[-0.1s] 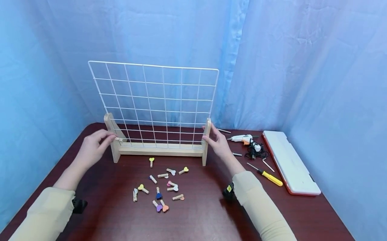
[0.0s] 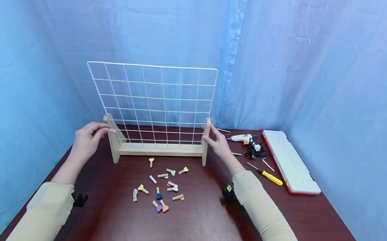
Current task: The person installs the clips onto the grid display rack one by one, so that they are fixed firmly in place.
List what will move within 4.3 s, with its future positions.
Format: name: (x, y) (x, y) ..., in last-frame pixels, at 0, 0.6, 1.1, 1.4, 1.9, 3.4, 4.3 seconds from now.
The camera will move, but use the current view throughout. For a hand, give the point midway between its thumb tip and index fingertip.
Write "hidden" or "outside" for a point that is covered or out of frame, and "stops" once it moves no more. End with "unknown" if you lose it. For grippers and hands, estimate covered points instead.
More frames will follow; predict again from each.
wooden clip with yellow heart: (111, 130) (98, 112) (103, 112) stops
wooden clip with yellow heart: (143, 189) (143, 189) (143, 189) (143, 189) (143, 189) (147, 188) (94, 102)
left hand: (113, 127) (99, 110) (103, 109) (105, 110) (122, 133) (149, 185) (94, 100)

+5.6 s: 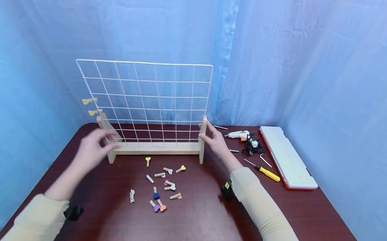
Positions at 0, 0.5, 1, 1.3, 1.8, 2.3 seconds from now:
wooden clip with white heart: (132, 195) (132, 197) (132, 198) (128, 183) (99, 116) (79, 86)
left hand: (123, 138) (139, 188) (140, 195) (136, 180) (101, 115) (80, 84)

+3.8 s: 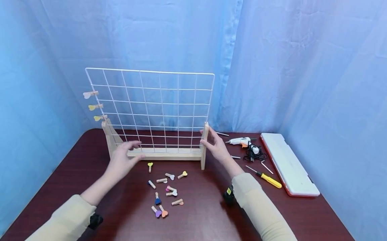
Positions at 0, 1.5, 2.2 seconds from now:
wooden clip with yellow heart: (150, 167) (134, 142) (80, 84)
left hand: (146, 148) (141, 141) (79, 82)

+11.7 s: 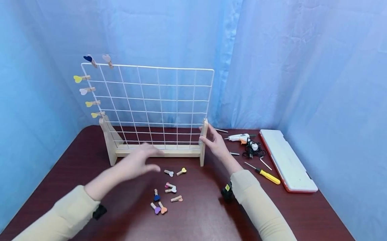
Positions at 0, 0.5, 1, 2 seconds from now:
wooden clip with navy heart: (157, 195) (157, 196) (150, 162) (129, 65)
left hand: (166, 160) (164, 197) (163, 187) (133, 59)

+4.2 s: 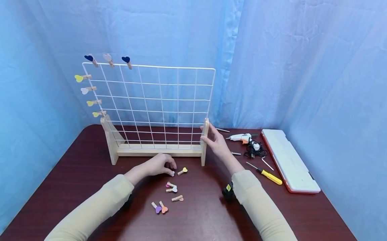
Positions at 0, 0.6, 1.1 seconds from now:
wooden clip with white heart: (171, 173) (170, 162) (162, 115)
left hand: (178, 171) (176, 162) (169, 115)

